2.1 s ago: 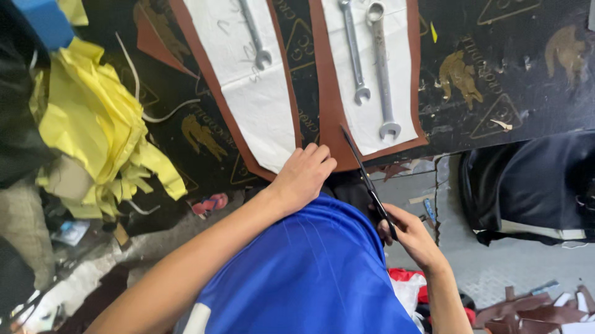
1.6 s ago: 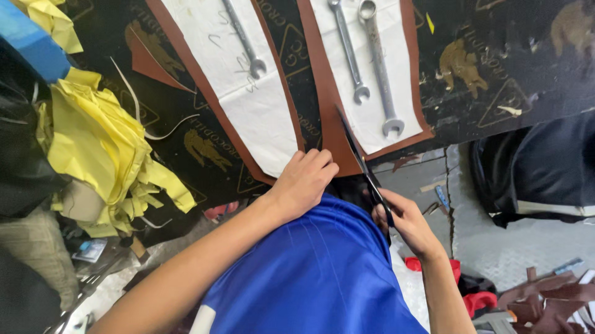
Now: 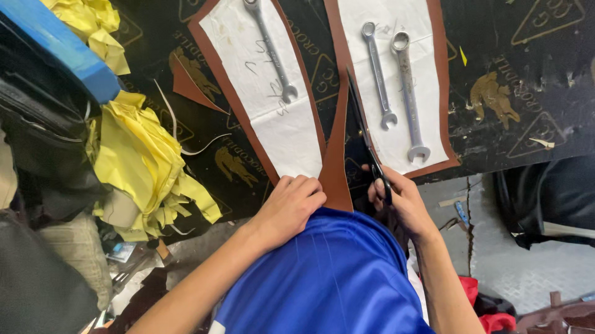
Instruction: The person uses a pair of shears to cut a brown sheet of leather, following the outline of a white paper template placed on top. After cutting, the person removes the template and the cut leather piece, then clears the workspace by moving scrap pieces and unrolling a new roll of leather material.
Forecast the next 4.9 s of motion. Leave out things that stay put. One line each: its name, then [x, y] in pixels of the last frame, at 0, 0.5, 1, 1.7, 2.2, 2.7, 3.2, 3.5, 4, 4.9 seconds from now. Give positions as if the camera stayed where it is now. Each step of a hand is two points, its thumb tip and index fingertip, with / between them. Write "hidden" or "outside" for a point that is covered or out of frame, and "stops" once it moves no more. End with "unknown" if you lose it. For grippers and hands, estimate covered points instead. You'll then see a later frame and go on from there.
black shears: [365, 139] [370, 122] [372, 111] [362, 106] [359, 100] [358, 88] [357, 78] [354, 70] [353, 63] [350, 46]
tapered brown leather strip: [336, 167] [333, 162] [329, 157] [317, 170] [312, 173] [309, 174] [307, 173] [306, 172] [307, 170] [307, 178]
left hand: [311, 207]/[320, 206] [306, 211]/[315, 206] [301, 206]/[306, 201] [302, 227]/[300, 222] [296, 233]/[296, 227] [294, 234]/[294, 228] [297, 236]/[296, 230] [297, 241]/[297, 233] [302, 241]/[301, 235] [308, 249]/[306, 243]
right hand: [376, 182]/[365, 167] [380, 170]/[367, 157] [377, 155]/[365, 145] [373, 154]/[361, 144] [367, 147]/[356, 140] [373, 135]/[357, 131] [367, 127]/[352, 124] [364, 119]/[348, 117] [362, 114]/[346, 111] [355, 97]/[338, 98]

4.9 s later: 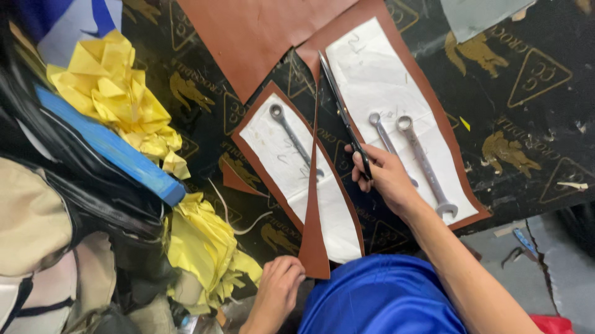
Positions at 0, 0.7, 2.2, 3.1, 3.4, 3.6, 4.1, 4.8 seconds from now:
black shears: [345, 117] [334, 115] [529, 140] outside stops
large steel wrench: [426, 167] [426, 167] [426, 167] [426, 167] outside outside outside outside
slim steel wrench: [390, 147] [390, 147] [390, 147] [390, 147] [390, 147] [390, 147] outside hidden
oblong white paper template: [397, 119] [397, 119] [397, 119] [397, 119] [397, 119] [397, 119] outside outside
oblong brown leather piece: [396, 115] [396, 115] [396, 115] [396, 115] outside outside outside outside
left hand: [304, 278]/[302, 272] [306, 285]/[304, 280] [346, 206]/[353, 199] [538, 124]/[488, 99] [525, 115]/[498, 106] [518, 122]/[482, 106] [505, 124]/[476, 102] [573, 118]/[564, 86]
right hand: [354, 155]/[345, 151] [345, 153]/[339, 150] [505, 198]/[499, 185] outside outside outside outside outside

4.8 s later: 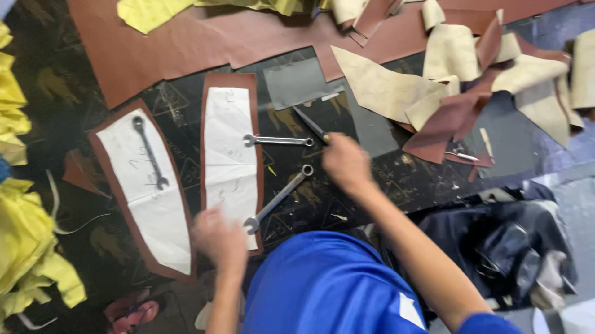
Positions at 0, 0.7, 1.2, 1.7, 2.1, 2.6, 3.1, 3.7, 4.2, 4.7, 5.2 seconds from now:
large steel wrench: [280, 199] [205, 181] [110, 159] [86, 185] stops
slim steel wrench: [278, 141] [278, 141] [245, 115] [276, 126] [292, 146] stops
oblong white paper template: [232, 165] [232, 165] [232, 165] [204, 133] [191, 169] [268, 139] [341, 85] [320, 95] stops
oblong brown leather piece: [232, 161] [232, 161] [232, 161] [206, 132] [188, 87] [195, 153] [195, 153] [203, 149] [241, 152] [260, 168] [269, 173]
white chalk stick: hidden hidden [294, 99] [297, 123] [289, 81] [357, 72] [411, 65] [354, 128] [292, 165] [298, 169] [258, 172]
left hand: [236, 225]/[221, 208] [240, 165]/[244, 164] [162, 168]/[151, 155] [211, 156]/[194, 151] [202, 184]/[221, 146] [186, 93]/[176, 64] [242, 155]/[219, 134] [198, 157]/[165, 144] [276, 182]/[268, 159] [260, 185]/[255, 156] [259, 197]/[259, 157]
right hand: [331, 148]/[333, 138] [481, 151]/[485, 152] [298, 123]/[287, 107] [291, 141]/[300, 139] [275, 139]/[269, 95] [297, 140]/[304, 136] [384, 86]/[396, 86] [336, 145]/[345, 134] [294, 172]/[290, 154] [300, 169]/[300, 162] [261, 174]/[261, 170]

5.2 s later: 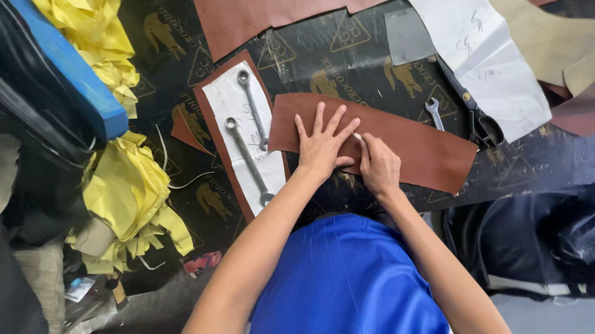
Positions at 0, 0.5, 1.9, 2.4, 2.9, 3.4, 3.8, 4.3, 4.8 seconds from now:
oblong white paper template: [485, 58] [485, 58] [485, 58] [485, 58] [485, 58] [485, 58] [485, 58] outside outside
oblong brown leather piece: [374, 141] [374, 141] [374, 141] [355, 141] [378, 116] outside outside stops
white chalk stick: [358, 137] [353, 146] [363, 173] [390, 168] [424, 162] [469, 154] [563, 80] hidden hidden
left hand: [349, 163]/[358, 120] [350, 166]/[357, 121] [345, 169]/[354, 124] [272, 137]/[249, 106] [371, 130]/[376, 122] outside [449, 50]/[438, 30] [467, 128]/[465, 114] [581, 143]/[591, 89]
right hand: [362, 141]/[362, 135] [356, 151]/[355, 147] [370, 179]/[367, 172] [450, 171]/[465, 176] [388, 170]/[391, 163] [453, 181]/[454, 172] [541, 104]/[538, 94] outside outside

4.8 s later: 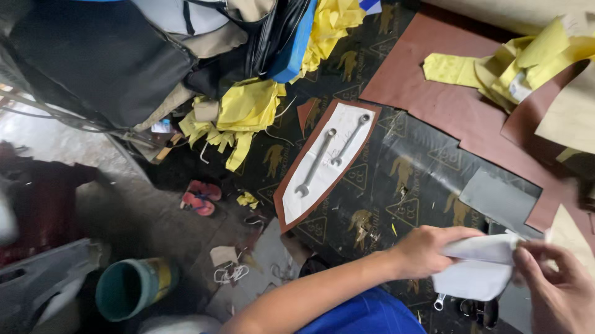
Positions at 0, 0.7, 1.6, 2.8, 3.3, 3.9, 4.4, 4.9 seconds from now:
large steel wrench: [316, 162] [316, 162] [316, 162] [316, 162] [316, 162] [316, 162] [316, 162] [290, 133]
oblong white paper template: [477, 264] [342, 211] [197, 71] hidden [202, 67] [203, 48] [260, 50] [260, 50]
white chalk stick: hidden hidden [341, 181] [336, 175] [337, 174] [345, 180] [343, 191] [369, 204]
stack of yellow paper patterns: [247, 107] [247, 107] [247, 107] [215, 61] [222, 86] [228, 89] stops
left hand: [467, 269]/[485, 238] [327, 210]/[328, 186] [223, 112]/[222, 96] [191, 63]/[194, 68] [239, 130]/[250, 108] [240, 100]/[235, 80] [281, 149]/[281, 137] [284, 151]/[284, 148]
right hand: [518, 258]/[525, 249] [386, 229]/[380, 230] [337, 187]/[333, 188] [331, 181]/[328, 184] [331, 179]/[328, 181] [339, 183]/[335, 186] [339, 198]/[345, 181] [366, 211]/[370, 195]

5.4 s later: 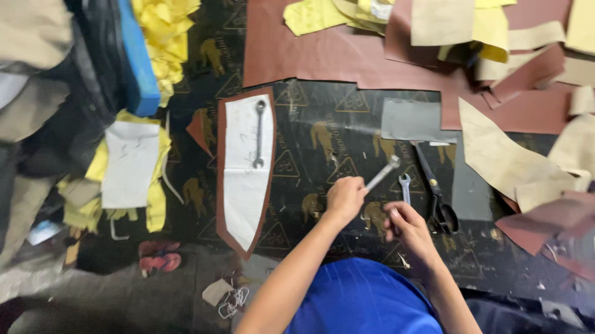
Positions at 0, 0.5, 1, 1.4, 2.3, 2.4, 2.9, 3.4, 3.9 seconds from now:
ratcheting wrench: [259, 135] [259, 135] [259, 135] [259, 135] [259, 135] [259, 135] [259, 135] [259, 135] [284, 187]
pointed white paper template: [247, 169] [270, 169] [275, 167] [280, 161] [308, 164] [309, 167] [300, 182] [299, 207] [300, 213]
pointed brown leather piece: [245, 171] [268, 171] [272, 169] [278, 164] [305, 167] [306, 169] [297, 185] [296, 210] [297, 215]
left hand: [367, 187]/[363, 188] [254, 171]/[229, 159] [264, 188]/[230, 171] [318, 219]/[297, 193] [254, 136]/[239, 118] [254, 138]/[244, 127] [227, 174]/[216, 163] [237, 190]/[240, 177] [267, 184]/[275, 184]
right hand: [393, 212]/[385, 209] [388, 217]/[391, 207] [386, 173]/[393, 167] [370, 197]/[375, 187] [369, 218]/[381, 216] [367, 222]/[377, 220] [370, 223]/[383, 212] [371, 225]/[378, 216] [359, 230]/[368, 216]

